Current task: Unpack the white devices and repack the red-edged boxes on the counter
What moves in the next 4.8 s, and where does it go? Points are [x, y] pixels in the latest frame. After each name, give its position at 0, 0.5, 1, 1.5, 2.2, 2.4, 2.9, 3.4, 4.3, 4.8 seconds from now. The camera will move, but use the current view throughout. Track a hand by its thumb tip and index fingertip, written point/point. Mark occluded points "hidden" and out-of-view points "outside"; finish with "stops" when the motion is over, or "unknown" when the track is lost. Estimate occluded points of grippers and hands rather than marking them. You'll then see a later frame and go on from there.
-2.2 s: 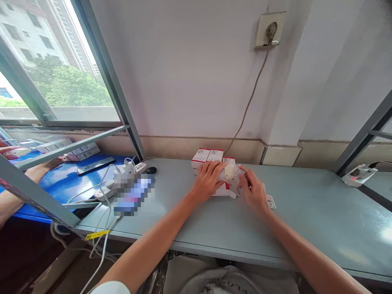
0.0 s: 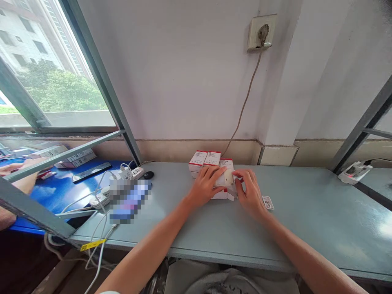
left hand: [227, 188]/[226, 168] [226, 187]/[225, 165] [229, 191]/[228, 168] [227, 187]/[223, 166] [228, 188]/[224, 167] [228, 189]/[224, 167] [228, 191]/[224, 169] [229, 192]/[226, 170] [230, 193]/[226, 176] [228, 189]/[225, 168]
right hand: [237, 179]/[232, 175] [235, 177]/[232, 173] [240, 171]/[238, 171] [233, 178]/[234, 180] [235, 177]/[236, 181] [238, 175]/[238, 182] [240, 174]/[243, 185] [239, 175]/[239, 185] [233, 181]/[234, 190] [236, 178]/[232, 180]

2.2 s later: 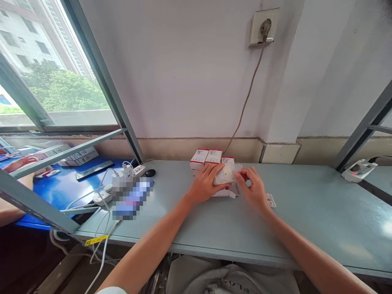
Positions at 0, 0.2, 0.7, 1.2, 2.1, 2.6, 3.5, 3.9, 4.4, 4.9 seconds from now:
left hand: [229, 185]/[225, 164] [229, 186]/[225, 164] [230, 188]/[225, 167] [230, 189]/[227, 168] [231, 190]/[228, 173] [229, 186]/[226, 165] stops
right hand: [237, 174]/[237, 179] [239, 172]/[240, 180] [242, 171]/[244, 183] [241, 172]/[240, 182] [234, 179]/[235, 187] [238, 175]/[234, 178] [236, 177]/[234, 178] [236, 177]/[235, 179] [236, 177]/[232, 174] [236, 178]/[232, 175]

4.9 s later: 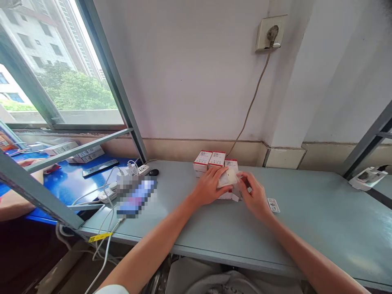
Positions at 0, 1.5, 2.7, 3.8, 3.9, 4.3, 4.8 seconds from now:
right hand: [240, 180]/[236, 177] [238, 180]/[237, 181] [238, 181]/[238, 183] [239, 180]/[238, 179] [239, 180]/[238, 180] [240, 181]/[243, 190] [240, 179]/[238, 189]

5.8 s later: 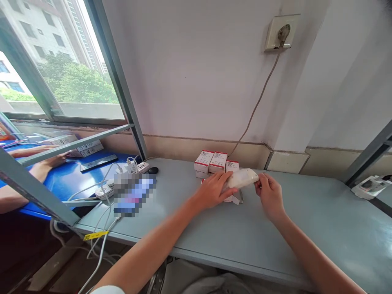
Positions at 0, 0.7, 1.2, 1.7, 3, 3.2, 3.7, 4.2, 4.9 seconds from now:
white sensor device with thin wire: [243, 177] [252, 164] [239, 165] [221, 171] [212, 164] [211, 165] [213, 167] [214, 167] [209, 167]
clear plastic bag: [238, 180] [250, 203] [240, 213] stops
left hand: [236, 191]/[234, 174] [247, 217]/[248, 202] [242, 196]/[247, 180] [223, 179]/[224, 162] [213, 171]/[213, 157] [211, 171]/[211, 159] [213, 172]/[213, 159] [220, 174]/[213, 159] [203, 153]/[203, 163]
right hand: [259, 171]/[259, 185] [270, 166]/[265, 176] [255, 165]/[252, 177] [237, 175]/[235, 183] [282, 162]/[281, 166] [281, 164]/[278, 168] [281, 166]/[278, 168] [284, 165]/[281, 169] [278, 167]/[275, 169]

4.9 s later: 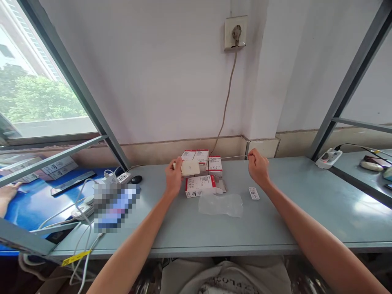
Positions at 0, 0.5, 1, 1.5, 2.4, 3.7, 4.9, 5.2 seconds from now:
white sensor device with thin wire: [190, 168] [195, 169] [196, 170] [197, 172] [199, 172] [203, 169] stops
left hand: [181, 156]/[184, 165] [189, 162]/[189, 164] [188, 162]/[189, 164] [190, 163]/[191, 169] [192, 165]/[192, 171] [206, 174]/[201, 160] stops
right hand: [252, 157]/[249, 159] [257, 155]/[252, 157] [258, 156]/[252, 158] [257, 157]/[251, 158] [252, 159]/[248, 161] [253, 158]/[249, 160] [257, 155]/[260, 151] [256, 155]/[257, 152]

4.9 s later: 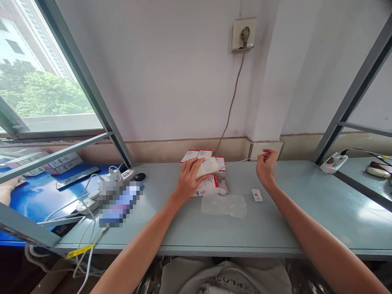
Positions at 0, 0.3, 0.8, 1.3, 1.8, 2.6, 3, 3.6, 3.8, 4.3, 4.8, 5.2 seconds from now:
white sensor device with thin wire: [207, 167] [206, 167] [202, 163] [206, 164] [212, 165] [234, 164] [236, 161] [236, 162] [234, 163] [229, 174] stops
clear plastic bag: [224, 205] [224, 205] [224, 205] [224, 205] [224, 205] [224, 205] [232, 211] [230, 207] [219, 184] [208, 178] stops
left hand: [210, 175]/[205, 159] [209, 173]/[203, 158] [205, 170]/[197, 156] [210, 171]/[201, 158] [214, 173]/[207, 158] [239, 226]/[238, 191] [240, 230]/[240, 199] [239, 221]/[238, 201] [226, 195]/[230, 179] [215, 179]/[214, 167] [216, 178]/[211, 171] [216, 179]/[213, 171]
right hand: [260, 156]/[264, 152] [260, 156]/[261, 153] [259, 156]/[258, 153] [227, 168]/[227, 164] [220, 175]/[218, 164] [241, 156]/[240, 161] [244, 154]/[243, 160] [243, 156]/[242, 161] [242, 157]/[242, 163] [230, 166]/[229, 172] stops

